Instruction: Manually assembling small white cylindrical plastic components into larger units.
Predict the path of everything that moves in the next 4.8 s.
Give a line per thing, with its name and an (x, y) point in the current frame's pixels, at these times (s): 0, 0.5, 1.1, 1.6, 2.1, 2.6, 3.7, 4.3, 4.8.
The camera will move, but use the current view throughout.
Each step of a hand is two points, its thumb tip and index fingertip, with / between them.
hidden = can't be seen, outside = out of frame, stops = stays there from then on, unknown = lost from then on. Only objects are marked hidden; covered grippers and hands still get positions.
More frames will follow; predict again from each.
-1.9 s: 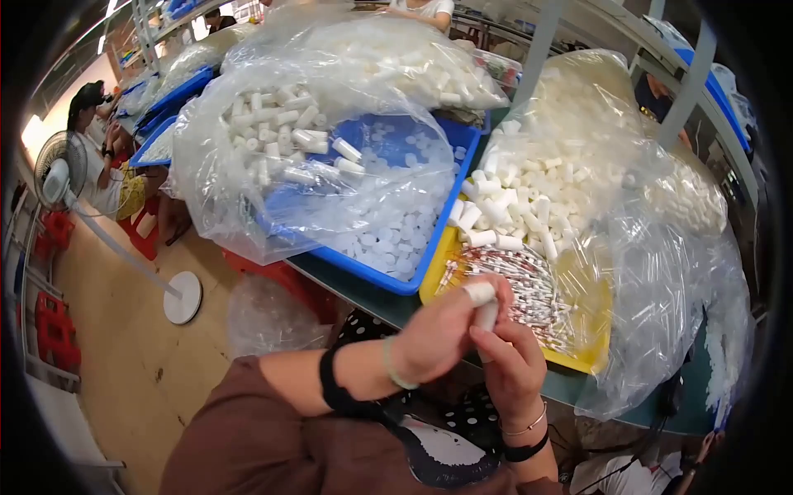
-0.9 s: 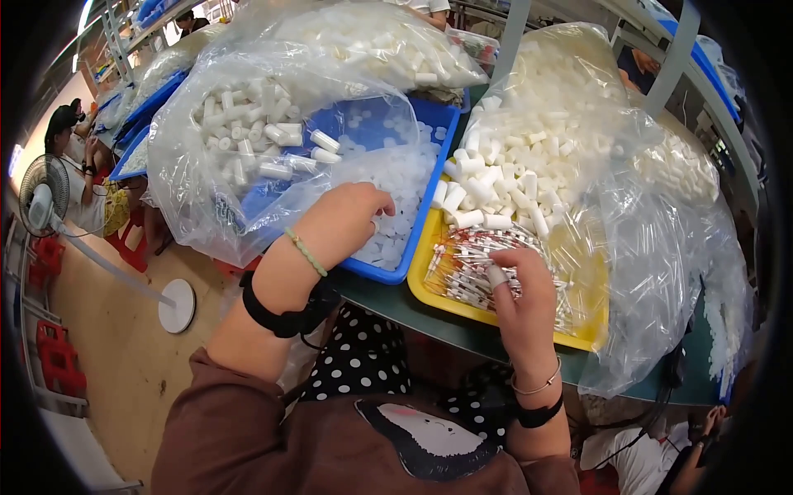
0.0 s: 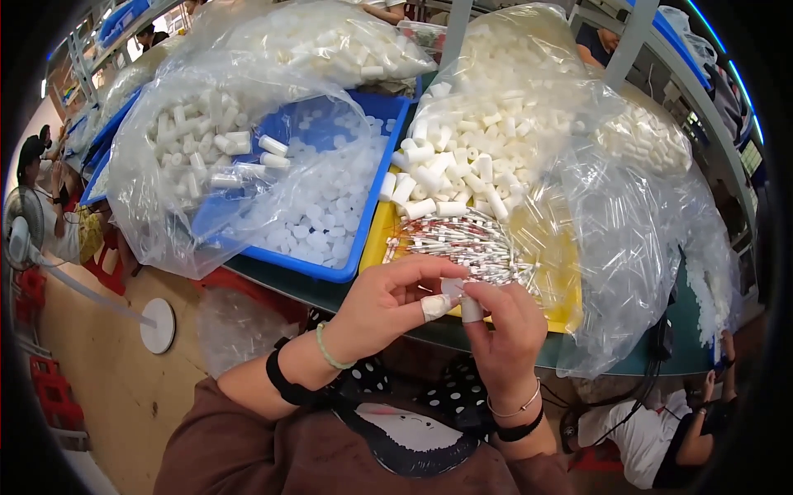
translucent round cap: (452, 287) (455, 295) (451, 289) (444, 298) (455, 299) (380, 231) (435, 277) (469, 293) (463, 300)
thin white stem with red wires: (470, 289) (471, 296) (473, 304) (465, 310) (441, 283) (409, 249) (456, 285) hidden hidden
white foam cylinder: hidden hidden hidden hidden hidden hidden (471, 298) (483, 313) (483, 311)
left hand: (448, 304)/(458, 274) (446, 310)/(459, 273) (445, 305)/(452, 272) (444, 314)/(450, 290) (451, 313)/(456, 291) (376, 239)/(382, 225) (438, 291)/(436, 263) (456, 291)/(466, 275) (470, 312)/(482, 289)
right hand: (468, 305)/(474, 287) (468, 309)/(472, 291) (455, 308)/(464, 288) (450, 320)/(460, 305) (448, 313)/(459, 302) (523, 253)/(528, 234) (469, 300)/(487, 285) (462, 321)/(483, 301) (466, 317)/(490, 289)

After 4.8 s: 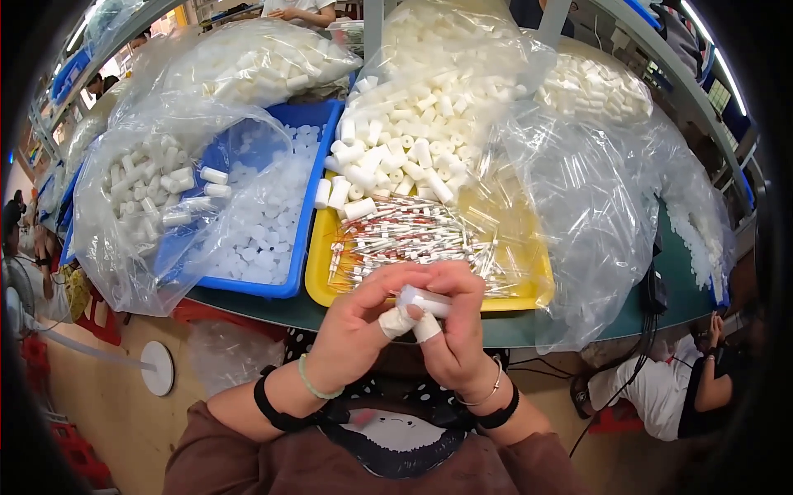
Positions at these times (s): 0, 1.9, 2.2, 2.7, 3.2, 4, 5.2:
translucent round cap: (406, 296) (372, 263) (394, 271) (422, 292) (427, 309) (423, 277) (376, 262)
white foam cylinder: (430, 303) (398, 277) (417, 283) (436, 296) hidden hidden (382, 279)
clear plastic tube: hidden (428, 286) (424, 288) (438, 297) hidden hidden (383, 283)
left hand: (416, 306)/(428, 280) (379, 262)/(401, 248) (387, 277)/(417, 250) (407, 315)/(426, 260) (413, 296)/(442, 280) (425, 303)/(434, 261) (362, 245)/(389, 252)
right hand: (415, 312)/(431, 280) (434, 300)/(441, 279) (420, 301)/(429, 274) (403, 304)/(418, 282) (409, 313)/(410, 287) (471, 271)/(415, 273) (396, 312)/(386, 297)

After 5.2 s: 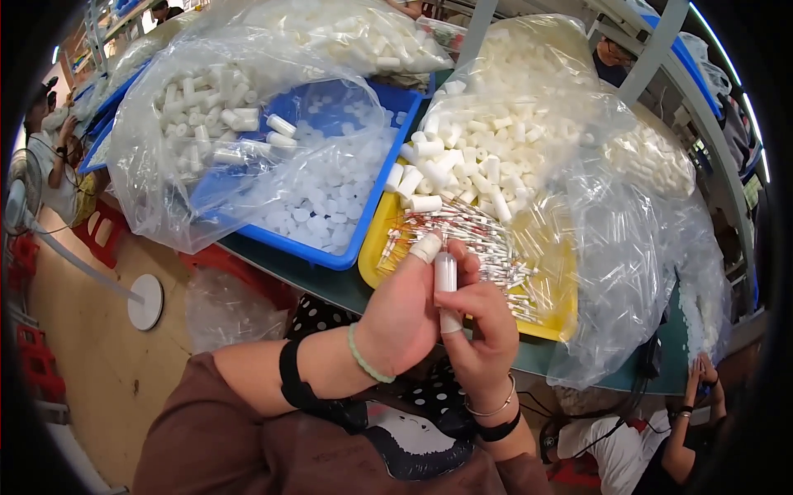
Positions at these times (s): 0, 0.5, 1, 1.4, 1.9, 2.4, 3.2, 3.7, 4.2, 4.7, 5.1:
translucent round cap: (445, 259) (447, 260) (462, 273) (452, 268) hidden hidden hidden hidden hidden hidden hidden
white foam cylinder: (446, 277) (451, 280) (459, 292) (449, 288) hidden hidden hidden hidden hidden hidden hidden
clear plastic tube: (446, 281) (453, 285) (459, 296) (449, 292) hidden hidden hidden hidden hidden hidden hidden
translucent round cap: hidden hidden hidden hidden hidden hidden (421, 237) (456, 271) (454, 284) (455, 300) (414, 240)
thin white stem with red wires: hidden hidden hidden hidden hidden hidden (465, 255) (463, 284) (476, 295) (455, 275) (437, 257)
left hand: (435, 239)/(461, 254) (434, 244)/(457, 253) (439, 245)/(475, 261) (438, 249)/(465, 265) (212, 126)/(271, 107) (336, 221)/(361, 199) (409, 245)/(433, 221) (446, 275)/(469, 254) (445, 301)/(458, 268) (443, 313)/(455, 294) (412, 246)/(418, 233)
right hand: (447, 312)/(447, 295) (460, 316)/(459, 288) (446, 328)/(452, 309) (437, 319)/(430, 304) (477, 287)/(480, 256) (456, 251)/(445, 236) (474, 269)/(473, 251) (467, 295)/(474, 271) (461, 302)/(472, 281) (451, 316)/(456, 303) (525, 272)/(530, 254)

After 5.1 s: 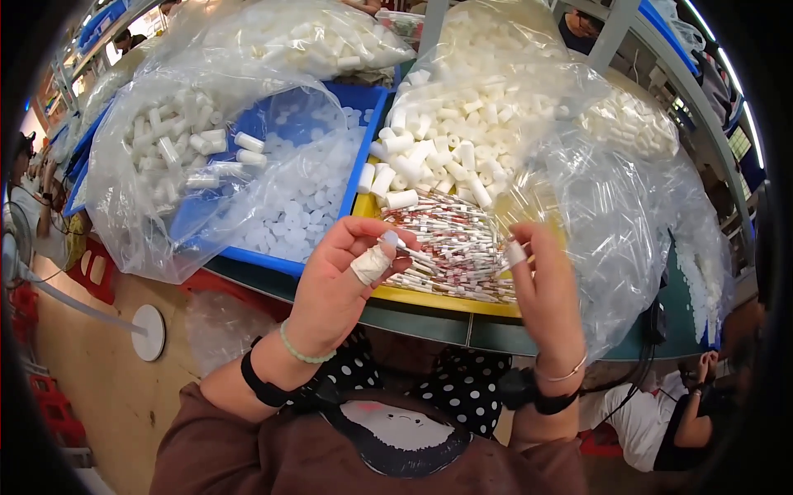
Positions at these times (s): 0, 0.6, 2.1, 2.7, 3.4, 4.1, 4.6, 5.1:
translucent round cap: (389, 240) (394, 236) (430, 271) (446, 294) (423, 284) (422, 255) (442, 273) (460, 289)
thin white stem with red wires: (415, 255) (420, 252) (448, 277) hidden hidden hidden hidden hidden
white foam cylinder: hidden hidden (468, 285) (457, 307) (446, 299) (445, 271) (459, 284) hidden
left hand: (388, 247)/(392, 233) (380, 240)/(395, 215) (424, 286)/(437, 252) (445, 308)/(464, 284) (435, 288)/(451, 277) (418, 253)/(435, 242) (435, 279)/(462, 246) (452, 319)/(493, 300)
right hand: (510, 256)/(512, 237) (474, 206)/(470, 188) (468, 289)/(458, 265) (473, 289)/(463, 279) (520, 289)/(525, 269) (463, 307)/(475, 292) (459, 298)/(469, 275) (459, 321)/(449, 303)

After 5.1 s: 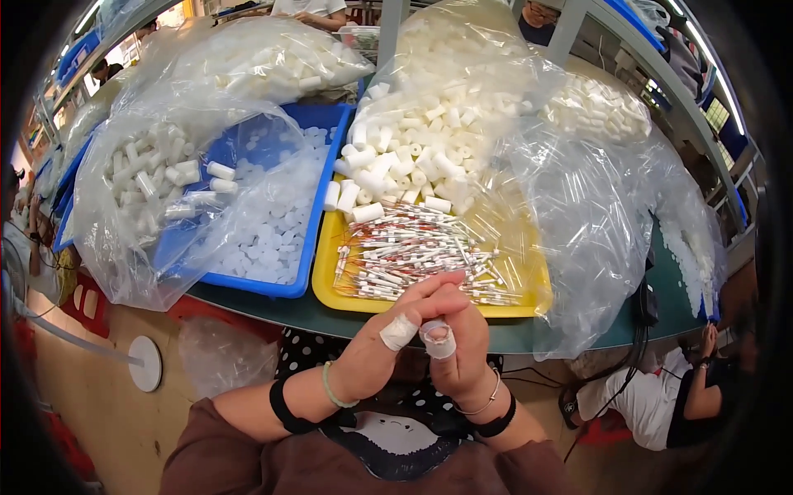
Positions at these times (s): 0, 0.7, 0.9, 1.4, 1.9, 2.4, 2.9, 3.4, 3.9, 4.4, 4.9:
translucent round cap: (428, 294) (454, 313) (462, 312) (428, 286) (411, 268) (400, 269) hidden hidden hidden (183, 230) (183, 230)
white foam cylinder: hidden hidden hidden (431, 301) (411, 291) (406, 289) (392, 297) (369, 296) (245, 260) (169, 232) (169, 232)
clear plastic tube: hidden hidden hidden (431, 305) (410, 296) (408, 295) (390, 300) (368, 300) (242, 262) (167, 233) (167, 233)
left hand: (420, 324)/(461, 302) (439, 307)/(462, 282) (438, 334)/(461, 292) (430, 316)/(447, 274) (395, 260)/(426, 249) (383, 258)/(414, 259) (378, 267)/(403, 276) (365, 257)/(392, 262) (275, 229)/(303, 202) (277, 256)/(285, 242) (296, 233)/(302, 227)
right hand: (427, 326)/(418, 309) (470, 291)/(432, 303) (482, 297)/(437, 309) (490, 292)/(424, 282) (413, 323)/(420, 296) (414, 319)/(416, 297) (389, 326)/(373, 311) (385, 306)/(375, 288) (455, 295)/(456, 265) (444, 265)/(438, 248) (417, 251)/(411, 241)

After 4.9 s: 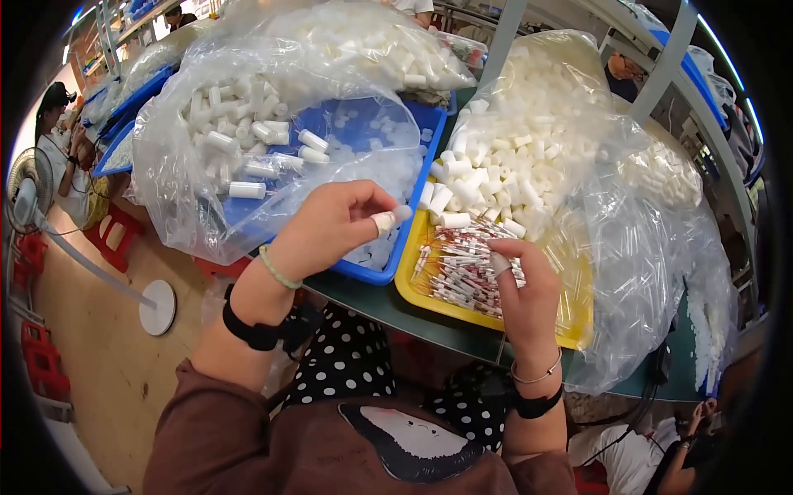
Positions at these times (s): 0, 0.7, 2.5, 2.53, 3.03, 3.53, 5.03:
translucent round cap: (403, 213) (471, 273) (481, 309) (482, 312) (470, 287) (459, 277) (440, 262)
thin white stem with red wires: hidden (492, 296) hidden hidden (489, 291) hidden (458, 269)
left hand: (389, 220)/(394, 217) (461, 273)/(481, 269) (475, 322)/(484, 300) (479, 322)/(486, 302) (472, 300)/(479, 275) (459, 299)/(470, 264) (447, 280)/(449, 243)
right hand: (496, 265)/(494, 254) (492, 306)/(505, 293) (481, 323)/(486, 311) (481, 323)/(487, 311) (522, 213)/(517, 194) (521, 202)/(521, 188) (497, 276)/(487, 246)

